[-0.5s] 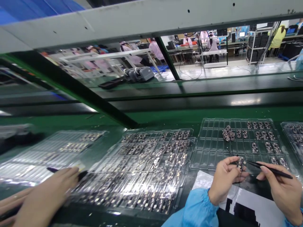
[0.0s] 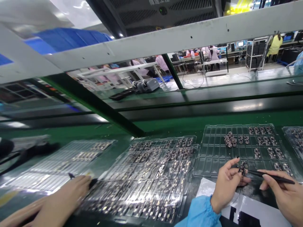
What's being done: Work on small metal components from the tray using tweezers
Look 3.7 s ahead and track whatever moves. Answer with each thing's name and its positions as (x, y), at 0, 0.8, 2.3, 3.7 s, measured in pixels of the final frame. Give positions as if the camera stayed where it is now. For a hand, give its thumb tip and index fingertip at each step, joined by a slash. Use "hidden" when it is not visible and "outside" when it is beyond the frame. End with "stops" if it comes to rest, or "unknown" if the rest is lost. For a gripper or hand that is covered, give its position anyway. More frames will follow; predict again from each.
black tweezers: (271, 177) (266, 179) (274, 168) (262, 182)
small metal component: (243, 168) (244, 168) (246, 174) (207, 164)
left hand: (246, 171)/(239, 161) (246, 171)/(239, 161) (247, 177)/(242, 164) (208, 170)/(205, 164)
right hand: (265, 175)/(261, 172) (258, 179)/(255, 174) (270, 167)/(268, 165) (258, 177)/(258, 180)

